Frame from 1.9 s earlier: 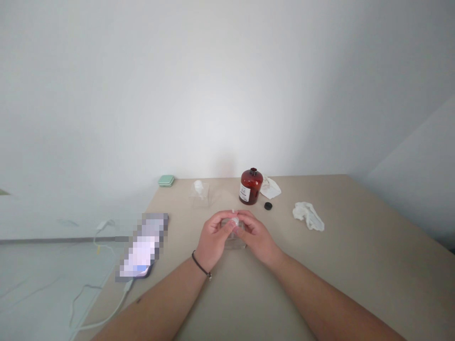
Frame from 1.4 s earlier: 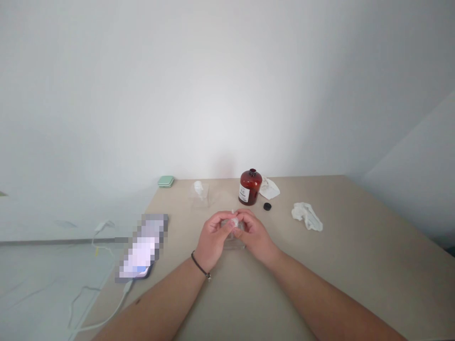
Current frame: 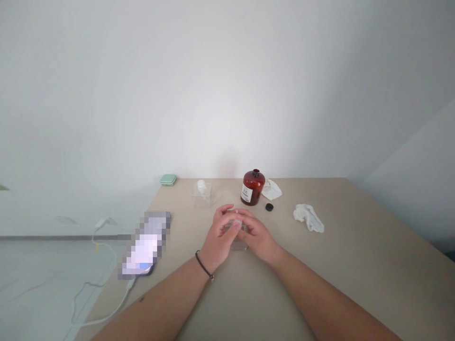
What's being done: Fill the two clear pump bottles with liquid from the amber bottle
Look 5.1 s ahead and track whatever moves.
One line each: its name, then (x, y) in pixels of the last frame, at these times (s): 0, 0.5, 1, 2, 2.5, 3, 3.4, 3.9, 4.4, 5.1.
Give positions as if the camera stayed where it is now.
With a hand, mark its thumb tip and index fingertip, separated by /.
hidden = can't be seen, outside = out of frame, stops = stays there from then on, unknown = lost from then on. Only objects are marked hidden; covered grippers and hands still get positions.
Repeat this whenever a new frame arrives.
clear square pump bottle: (238, 239) (237, 239) (236, 232) (237, 228) (237, 226) (236, 226) (235, 225) (240, 230) (241, 234) (236, 235)
crumpled white tissue: (308, 217) (308, 217) (308, 217) (251, 222) (253, 221) (251, 222) (250, 222) (256, 219) (259, 222) (257, 225)
left hand: (239, 222)/(244, 220) (238, 222)/(243, 221) (243, 250)/(227, 203) (244, 239)/(227, 204) (242, 237)/(235, 210) (244, 240)/(226, 201) (243, 237)/(225, 203) (244, 239)/(223, 202) (228, 219)/(240, 219) (232, 217)/(241, 219)
right hand: (234, 229)/(226, 219) (230, 227)/(226, 222) (250, 225)/(242, 213) (254, 224)/(241, 216) (247, 220)/(240, 209) (246, 223)/(241, 206) (245, 222)/(242, 203) (251, 217)/(246, 205) (253, 220)/(247, 203) (250, 222)/(245, 205)

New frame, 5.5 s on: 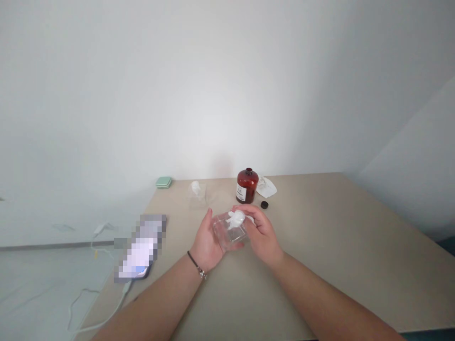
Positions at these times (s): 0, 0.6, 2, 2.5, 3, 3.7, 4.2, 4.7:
clear square pump bottle: (230, 231) (234, 222) (228, 223) (230, 218) (230, 223) (229, 233) (231, 232) (223, 216)
crumpled white tissue: (248, 219) (245, 209) (242, 224) (245, 216) (245, 214) (246, 233) (246, 235) (240, 228)
left hand: (216, 209)/(230, 213) (241, 237)/(231, 212) (228, 231)/(217, 210) (223, 221)/(217, 202) (241, 236)/(227, 215) (239, 246)/(226, 219) (239, 247)/(224, 217) (228, 226)/(212, 201)
right hand: (243, 216)/(238, 209) (249, 211)/(240, 205) (252, 214)/(231, 205) (254, 221)/(244, 199) (248, 219)/(241, 200) (249, 210)/(225, 208) (250, 207)/(224, 220) (245, 216)/(232, 203)

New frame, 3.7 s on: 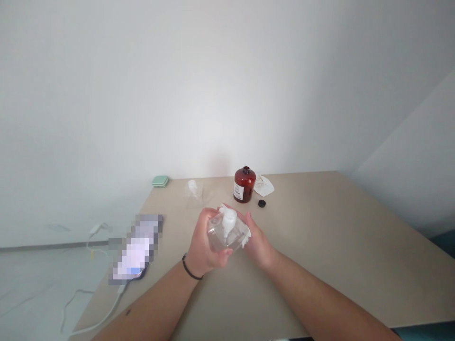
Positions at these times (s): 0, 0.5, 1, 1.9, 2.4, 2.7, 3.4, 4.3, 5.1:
clear square pump bottle: (225, 232) (228, 231) (220, 215) (229, 223) (229, 221) (231, 227) (220, 217) (230, 226) (235, 231)
crumpled white tissue: (243, 232) (243, 234) (237, 227) (245, 222) (244, 224) (248, 231) (236, 229) (247, 232) (260, 222)
left hand: (236, 246)/(223, 218) (236, 246)/(221, 216) (225, 225)/(209, 200) (228, 232)/(222, 200) (233, 238)/(223, 207) (240, 245)/(226, 214) (214, 218)/(218, 203) (237, 242)/(225, 215) (243, 254)/(227, 213)
right hand: (246, 209)/(222, 207) (247, 206)/(221, 219) (242, 215)/(229, 202) (247, 212)/(238, 196) (248, 209)/(234, 200) (248, 209)/(230, 202) (238, 222)/(234, 200) (249, 212)/(235, 199) (244, 209)/(230, 204)

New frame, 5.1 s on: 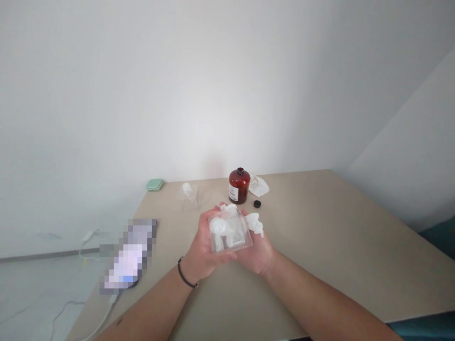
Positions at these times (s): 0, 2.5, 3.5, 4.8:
clear square pump bottle: (229, 233) (213, 215) (222, 224) (206, 194)
crumpled white tissue: (252, 224) (262, 204) (292, 203) (292, 203)
left hand: (237, 257)/(221, 215) (221, 226)/(202, 206) (228, 236)/(221, 212) (225, 236)/(217, 243)
right hand: (238, 210)/(224, 206) (262, 192)/(254, 195) (218, 208)/(222, 209) (203, 183)/(208, 183)

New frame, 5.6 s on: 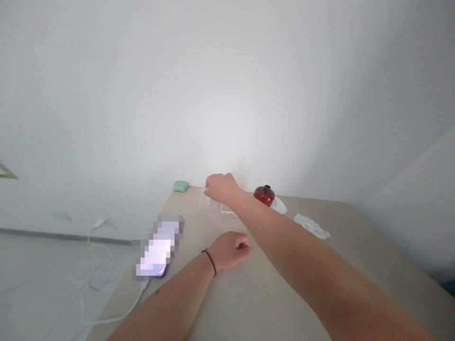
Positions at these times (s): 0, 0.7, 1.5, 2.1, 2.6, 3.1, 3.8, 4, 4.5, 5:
clear square pump bottle: (208, 200) (256, 235) (252, 238) (246, 235) stops
left hand: (249, 249)/(240, 253) (232, 217)/(240, 221) (254, 252)/(247, 220) (251, 250)/(243, 219) (250, 249)/(244, 219) (254, 250)/(256, 226) (252, 250)/(252, 224) (252, 251)/(250, 223) stops
right hand: (210, 189)/(208, 189) (265, 217)/(265, 220) (253, 234)/(256, 224) (249, 233)/(251, 228) (248, 233)/(250, 226) (247, 233)/(254, 234) (247, 233)/(251, 233) (248, 233)/(245, 228) (250, 233)/(248, 229) (254, 231)/(249, 229)

